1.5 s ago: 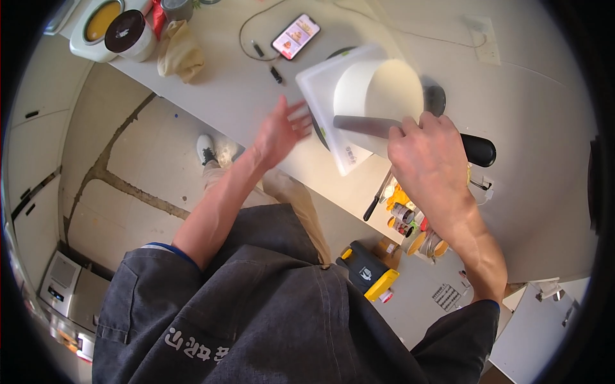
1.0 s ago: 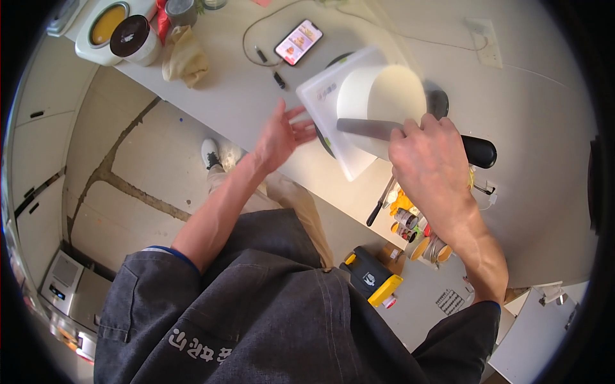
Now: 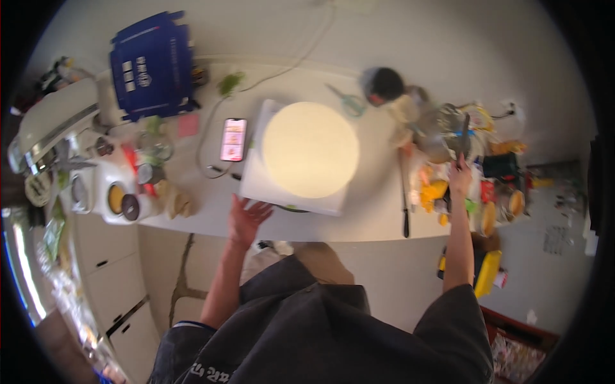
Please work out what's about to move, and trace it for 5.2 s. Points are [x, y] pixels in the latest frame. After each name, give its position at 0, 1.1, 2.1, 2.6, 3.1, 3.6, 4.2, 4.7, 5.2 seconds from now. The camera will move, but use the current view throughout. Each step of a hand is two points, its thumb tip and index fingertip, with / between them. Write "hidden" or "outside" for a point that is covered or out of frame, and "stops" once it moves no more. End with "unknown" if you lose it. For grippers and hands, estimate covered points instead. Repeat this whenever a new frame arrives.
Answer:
white frosted cake on square board and turntable: [307, 152] [295, 154] stops
black-handled icing spatula: [464, 144] [437, 227] [244, 200] hidden hidden hidden hidden hidden hidden
beige cloth: [175, 200] [189, 213] [173, 203] hidden hidden hidden hidden hidden hidden
left hand: [226, 198]/[247, 195] [203, 222]/[190, 210] [200, 270]/[196, 262] [294, 352]/[295, 348] [312, 377]/[310, 374] [321, 365]/[320, 362] [315, 382]/[317, 377] [346, 382]/[348, 380] [347, 332]/[345, 330]
right hand: [445, 160]/[451, 151] [430, 236]/[423, 241] [269, 214]/[258, 202] [238, 272]/[231, 267] [208, 352]/[210, 347] outside outside outside outside

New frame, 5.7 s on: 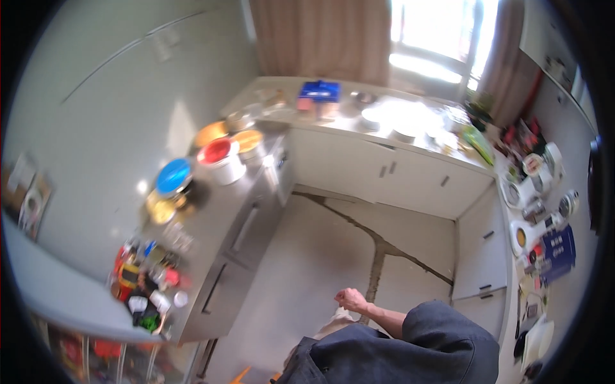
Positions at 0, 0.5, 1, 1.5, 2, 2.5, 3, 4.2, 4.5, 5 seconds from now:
white cabinet door: [341, 165] [341, 165] [365, 173] [327, 181] [328, 167] stops
white cabinet door: [423, 182] [423, 182] [423, 182] [415, 181] [439, 223] [432, 194] stops
left hand: [232, 361]/[233, 361] [303, 246]/[301, 243] [375, 163]/[360, 171] [332, 183]/[324, 177] [337, 181]/[340, 171] [358, 161]/[359, 155] [355, 157]/[351, 155] [350, 157]/[353, 155] [351, 159]/[353, 155] [349, 153]/[350, 152]
right hand: [335, 298]/[337, 299] [405, 223]/[404, 221] [390, 183]/[388, 177] [392, 170]/[393, 176] [435, 254]/[432, 254] [422, 217]/[421, 221] [380, 167]/[378, 164] [391, 149]/[391, 148] [411, 149]/[414, 147] [416, 139]/[420, 136]

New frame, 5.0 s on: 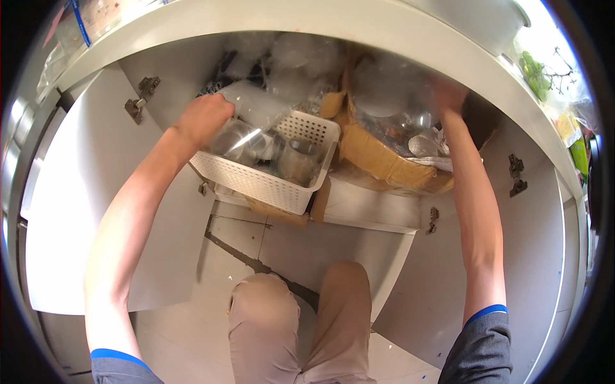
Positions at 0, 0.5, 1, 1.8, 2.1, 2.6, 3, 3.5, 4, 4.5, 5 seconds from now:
white cabinet door: [96, 197] [96, 197] [96, 197] [96, 197] [96, 197] [96, 197] [128, 228] [210, 175] [264, 225] stops
clear plastic bag for discs: [413, 134] [414, 155] [365, 209] [361, 209] [350, 217] [361, 284] hidden hidden hidden hidden hidden
bunch of translucent straws: hidden hidden hidden [233, 71] [238, 79] [211, 65] hidden hidden hidden hidden hidden
clear plastic disc: hidden [414, 161] [369, 223] [362, 223] hidden hidden hidden hidden hidden hidden hidden
left hand: [217, 117]/[223, 112] [218, 97]/[230, 93] [220, 144]/[240, 137] [229, 59]/[236, 50] [214, 71]/[214, 65] [154, 90]/[175, 73] [48, 234]/[74, 253] [259, 344]/[279, 299] unknown
right hand: [428, 69]/[438, 63] [455, 104]/[454, 87] [374, 130]/[359, 118] [365, 145]/[352, 137] [334, 152]/[331, 135] [282, 201]/[284, 196] unknown

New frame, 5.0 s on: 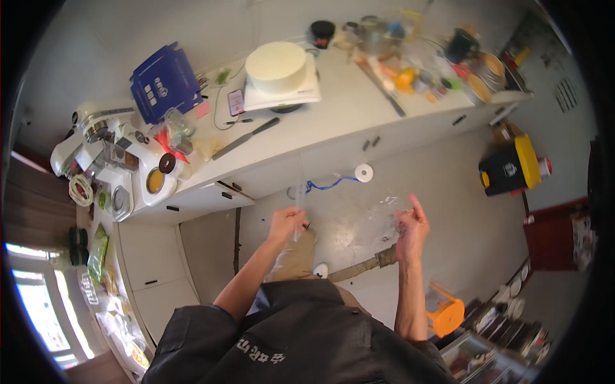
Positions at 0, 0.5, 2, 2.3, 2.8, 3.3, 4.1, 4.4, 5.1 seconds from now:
clear plastic bag for discs: [380, 223] [366, 117] [353, 79] [349, 96] [356, 96] [354, 100] [363, 102] [362, 94] [369, 92]
bunch of translucent straws: [300, 195] [329, 125] [336, 102] [336, 108] [327, 113] stops
clear plastic disc: hidden hidden hidden hidden hidden hidden [352, 70] [335, 59] hidden
left hand: [302, 213]/[305, 215] [336, 136]/[332, 138] [366, 113]/[364, 107] [366, 111]/[361, 111] [354, 112]/[355, 114] [354, 114]/[356, 117] [356, 111]/[356, 113] [357, 110]/[358, 111] [314, 107]/[324, 112]
right hand: [401, 211]/[408, 196] [388, 104]/[389, 100] [356, 88]/[357, 94] [345, 75]/[340, 73] [346, 82]/[344, 81] [346, 83]/[341, 80] [354, 67]/[340, 60] [336, 56]/[326, 52] [312, 59]/[309, 53]

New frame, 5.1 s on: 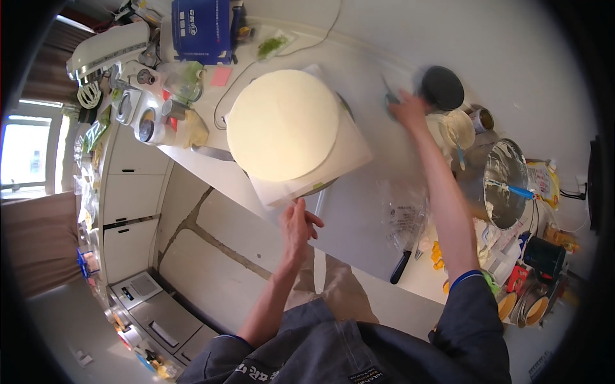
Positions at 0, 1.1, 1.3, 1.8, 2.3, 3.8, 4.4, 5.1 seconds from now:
translucent straw: hidden [208, 196] [202, 194] [217, 174] [228, 167] [221, 182] [299, 245] [313, 241]
teal-handled scissors: [391, 98] [321, 207] [319, 204] [323, 230] [287, 263] [257, 240] [297, 280] [324, 261]
left hand: [300, 198]/[310, 208] [220, 205]/[218, 200] [214, 200]/[210, 191] [232, 182]/[233, 178] [241, 174]/[242, 168] [239, 187]/[241, 183] [291, 246]/[293, 240] [320, 236]/[319, 235]
right hand: [392, 106]/[400, 91] [321, 191]/[327, 189] [320, 190]/[326, 190] [316, 221]/[329, 210] [279, 271]/[284, 252] [250, 243]/[240, 227] [291, 283]/[300, 267] [317, 263]/[322, 250]

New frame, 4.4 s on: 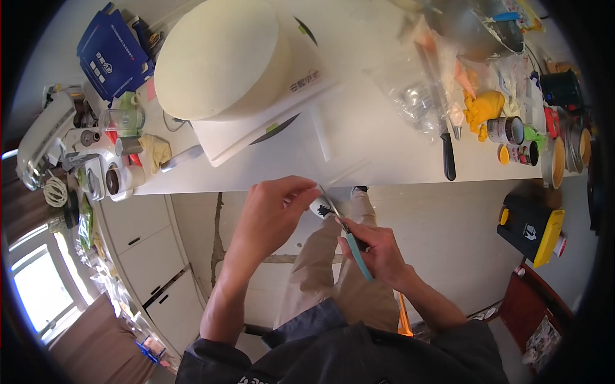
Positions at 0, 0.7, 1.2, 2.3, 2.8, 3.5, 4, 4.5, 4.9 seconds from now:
translucent straw: [322, 187] [338, 179] [347, 169] [364, 155] [364, 144] [375, 140] [373, 143] [370, 143] [364, 141]
teal-handled scissors: [346, 233] [364, 195] [376, 186] [401, 103] [401, 103] [401, 103] [401, 103] [410, 138] [410, 176]
left hand: [313, 192]/[311, 185] [341, 168]/[340, 170] [350, 160]/[350, 164] [367, 150]/[363, 142] [365, 149]/[364, 137] [372, 144]/[370, 138] [373, 144]/[373, 135] [374, 145]/[374, 137] [367, 147]/[374, 139]
right hand: [342, 243]/[340, 216] [357, 203]/[354, 186] [369, 195]/[364, 186] [365, 32]/[367, 31] [381, 140]/[373, 134] [386, 145]/[380, 132] [383, 146]/[381, 135] [412, 161]/[413, 134] [411, 195]/[411, 172]

